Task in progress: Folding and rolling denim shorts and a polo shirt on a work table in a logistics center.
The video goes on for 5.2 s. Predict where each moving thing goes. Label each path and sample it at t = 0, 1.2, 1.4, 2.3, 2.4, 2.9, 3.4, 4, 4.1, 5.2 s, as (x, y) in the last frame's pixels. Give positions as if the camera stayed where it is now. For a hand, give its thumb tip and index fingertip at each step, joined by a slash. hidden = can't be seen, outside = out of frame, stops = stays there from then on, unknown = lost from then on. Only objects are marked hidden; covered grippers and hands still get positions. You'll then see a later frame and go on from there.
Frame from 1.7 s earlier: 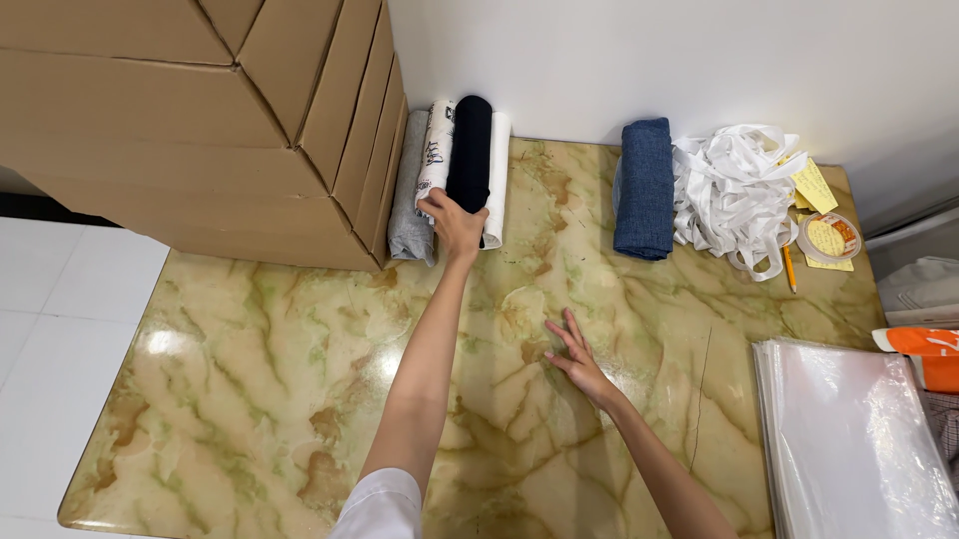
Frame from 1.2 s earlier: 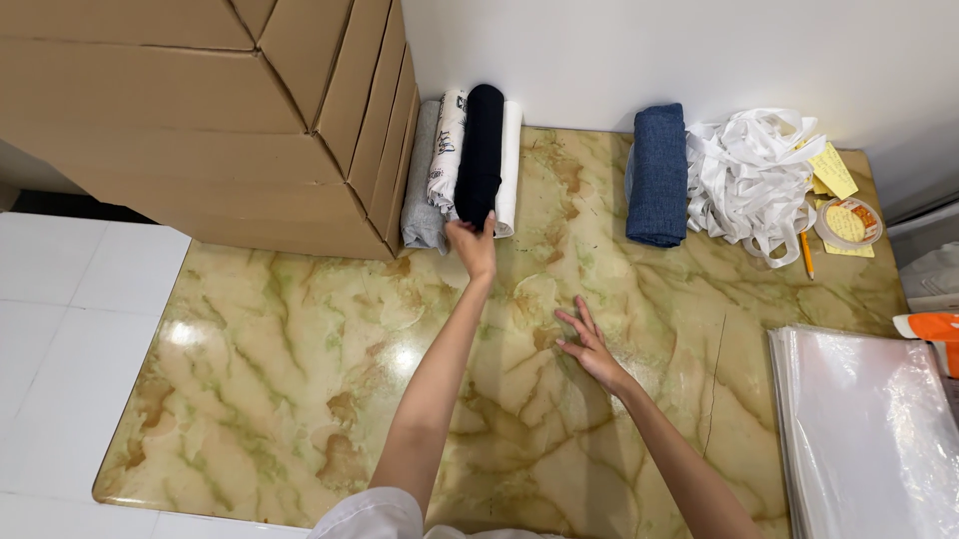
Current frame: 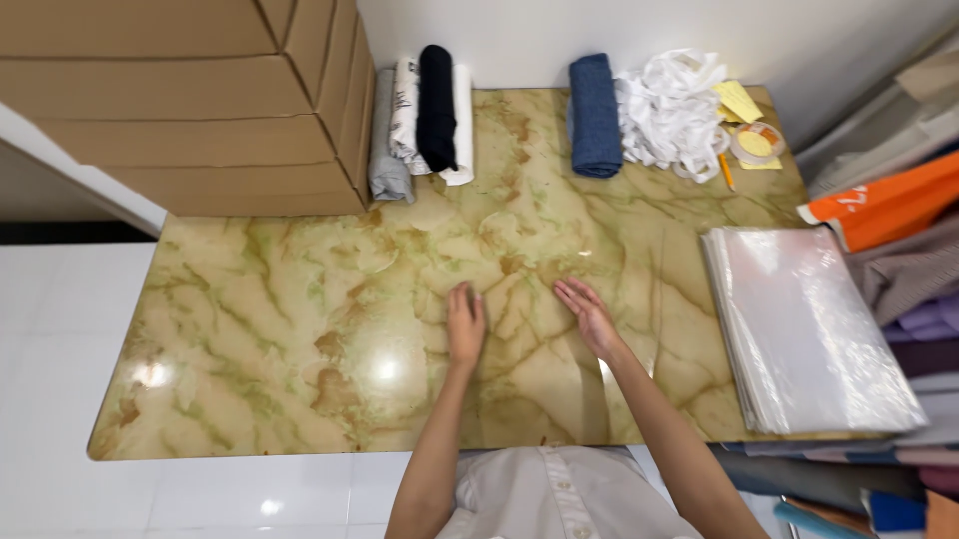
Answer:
left hand: (476, 295)/(468, 281) outside outside outside outside outside outside outside outside outside
right hand: (570, 293)/(569, 276) outside outside outside outside outside outside outside outside outside

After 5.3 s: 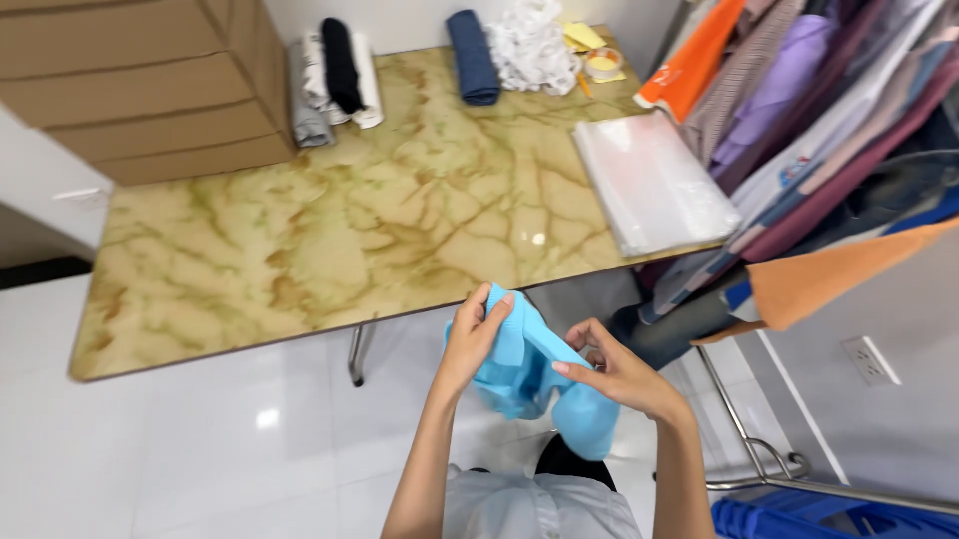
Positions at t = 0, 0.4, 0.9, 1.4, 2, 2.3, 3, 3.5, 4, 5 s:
light blue polo shirt: (527, 364) (353, 423) (396, 432) (449, 405) (429, 391) (430, 383) (446, 380) (469, 382) (452, 379) (450, 307)
left hand: (507, 298)/(495, 317) (402, 358)/(382, 384) (392, 362)/(379, 380) (435, 381)/(425, 335) (334, 346)/(335, 305) (340, 337)/(343, 305) (376, 367)/(354, 323) (360, 346)/(345, 348) (357, 328)/(328, 354) (367, 278)/(349, 288)
right hand: (559, 368)/(569, 348) (433, 401)/(439, 358) (415, 370)/(415, 358) (458, 349)/(453, 356) (530, 321)/(529, 321) (537, 292)/(534, 302) (546, 304)/(543, 300) (559, 290)/(555, 290) (565, 319)/(565, 324) (562, 233)/(554, 240)

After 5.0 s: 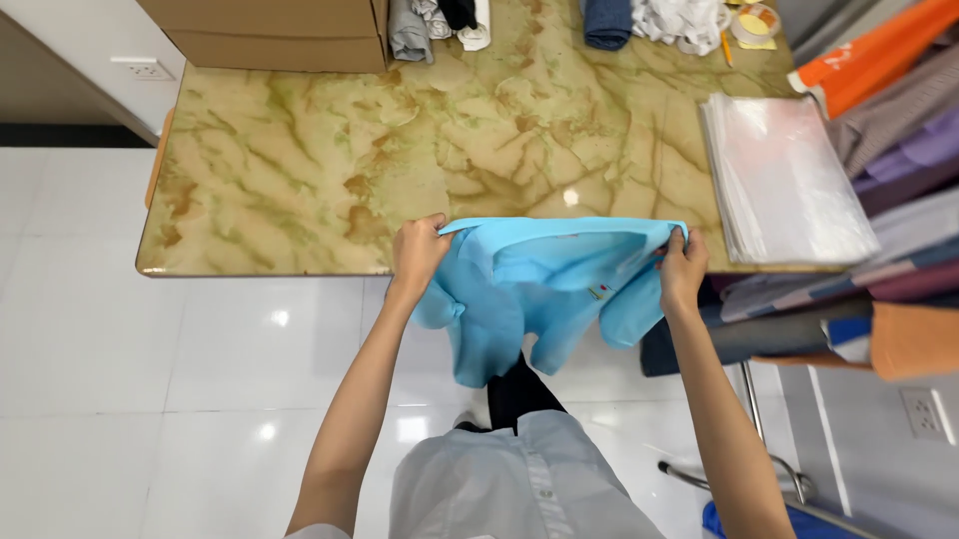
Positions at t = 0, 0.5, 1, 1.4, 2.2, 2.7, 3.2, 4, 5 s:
light blue polo shirt: (542, 287) (540, 206) (535, 189) (528, 193) (528, 168) (542, 168) (549, 158) stops
left hand: (456, 236)/(437, 244) (456, 108)/(451, 102) (485, 110)/(467, 110) (516, 79)/(511, 94) (425, 108)/(418, 103) (431, 134)/(419, 143) (412, 91)/(420, 130) (430, 118)/(418, 93) (448, 138)/(429, 121)
right hand: (682, 230)/(668, 235) (639, 103)/(637, 113) (583, 121)/(597, 118) (561, 134)/(571, 141) (522, 123)/(527, 100) (528, 119)/(534, 103) (533, 116)/(538, 98) (539, 117)/(538, 99) (487, 104)/(482, 88)

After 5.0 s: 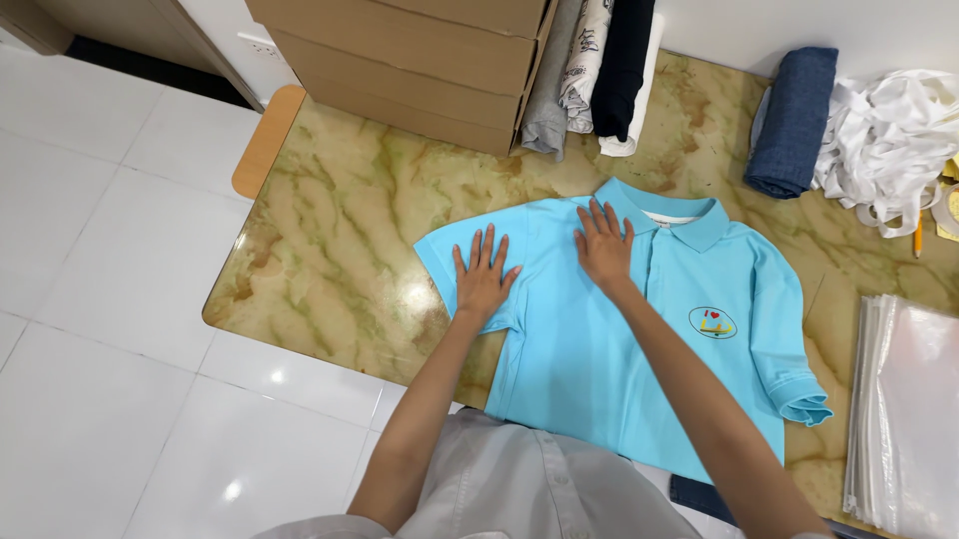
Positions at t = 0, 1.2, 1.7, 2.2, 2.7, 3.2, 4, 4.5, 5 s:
light blue polo shirt: (637, 332) (636, 314) (636, 320) (639, 318) (628, 318) (625, 322) (617, 327) (637, 329) (637, 331)
left hand: (521, 267)/(507, 236) (519, 238)/(507, 211) (464, 248)/(439, 232) (519, 238)/(507, 212) (546, 248)/(538, 223) (547, 261)/(536, 236) (665, 311)/(657, 278) stops
right hand: (578, 232)/(578, 209) (526, 240)/(534, 211) (527, 221)/(536, 191) (537, 228)/(541, 198) (539, 261)/(544, 226) (591, 264)/(611, 240) (770, 353)/(793, 356) (876, 337)/(880, 342) (879, 328)/(899, 324)

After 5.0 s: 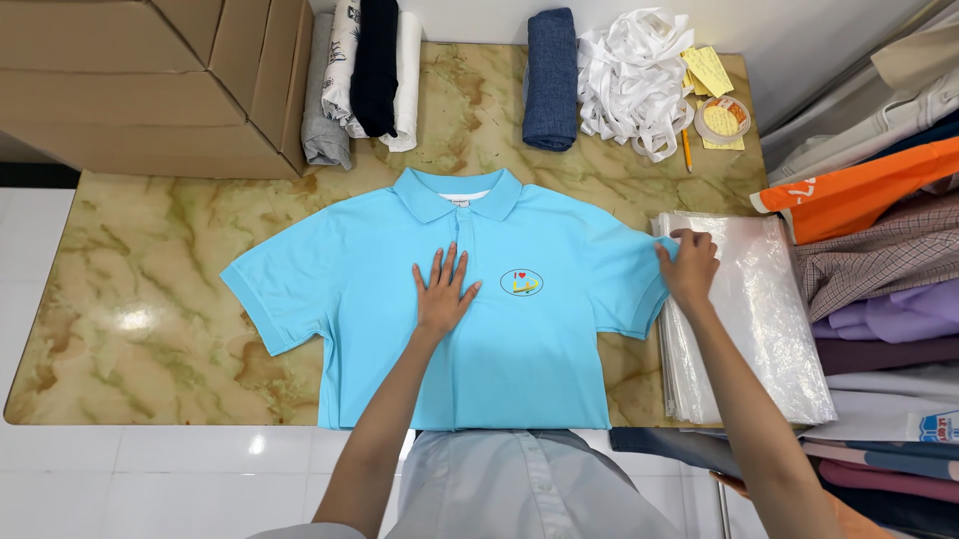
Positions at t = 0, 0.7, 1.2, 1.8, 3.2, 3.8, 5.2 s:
light blue polo shirt: (462, 307) (474, 316) (470, 312) (460, 318) (567, 510) (539, 441) (446, 285)
left hand: (480, 282)/(467, 253) (383, 229)/(372, 211) (383, 214)/(370, 211) (446, 228)/(446, 224) (579, 473)/(578, 379) (525, 455)/(512, 384) (395, 181)/(377, 165)
right hand: (660, 245)/(675, 237) (565, 219)/(577, 200) (551, 210)/(566, 210) (493, 228)/(496, 227) (639, 530)/(636, 492) (654, 440)/(656, 431) (512, 193)/(537, 198)

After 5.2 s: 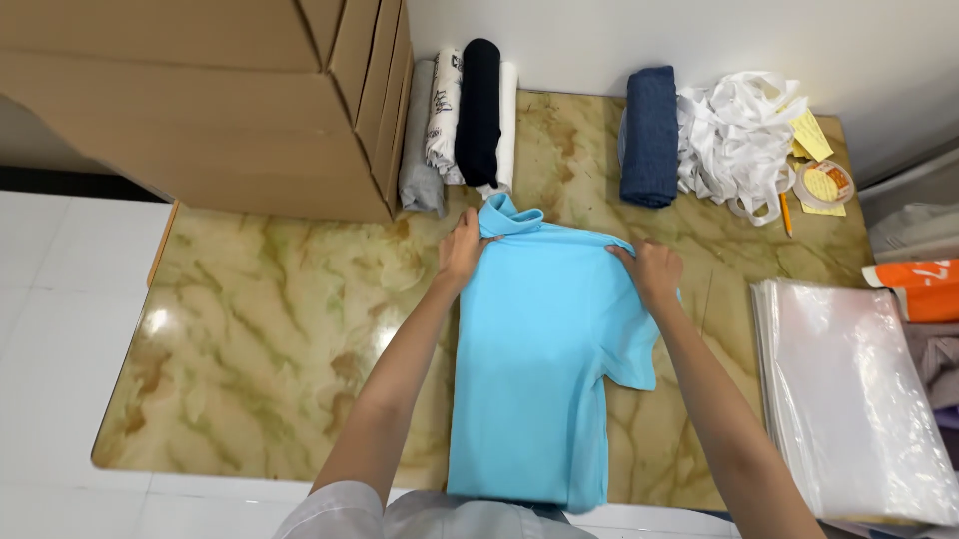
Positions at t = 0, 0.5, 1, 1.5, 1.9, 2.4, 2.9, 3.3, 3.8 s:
left hand: (493, 237)/(477, 219) (551, 288)/(537, 252) (549, 289)/(537, 258) (551, 288)/(538, 259) (524, 276)/(520, 254) (541, 294)/(526, 265) (531, 308)/(506, 280) (514, 300)/(491, 272) (602, 352)/(582, 310)
right hand: (610, 253)/(636, 259) (630, 276)/(665, 272) (625, 311)/(649, 319) (669, 298)/(685, 294) (671, 313)/(681, 312) (680, 330)/(703, 320) (577, 305)/(584, 275) (635, 306)/(652, 280) (634, 340)/(657, 351)

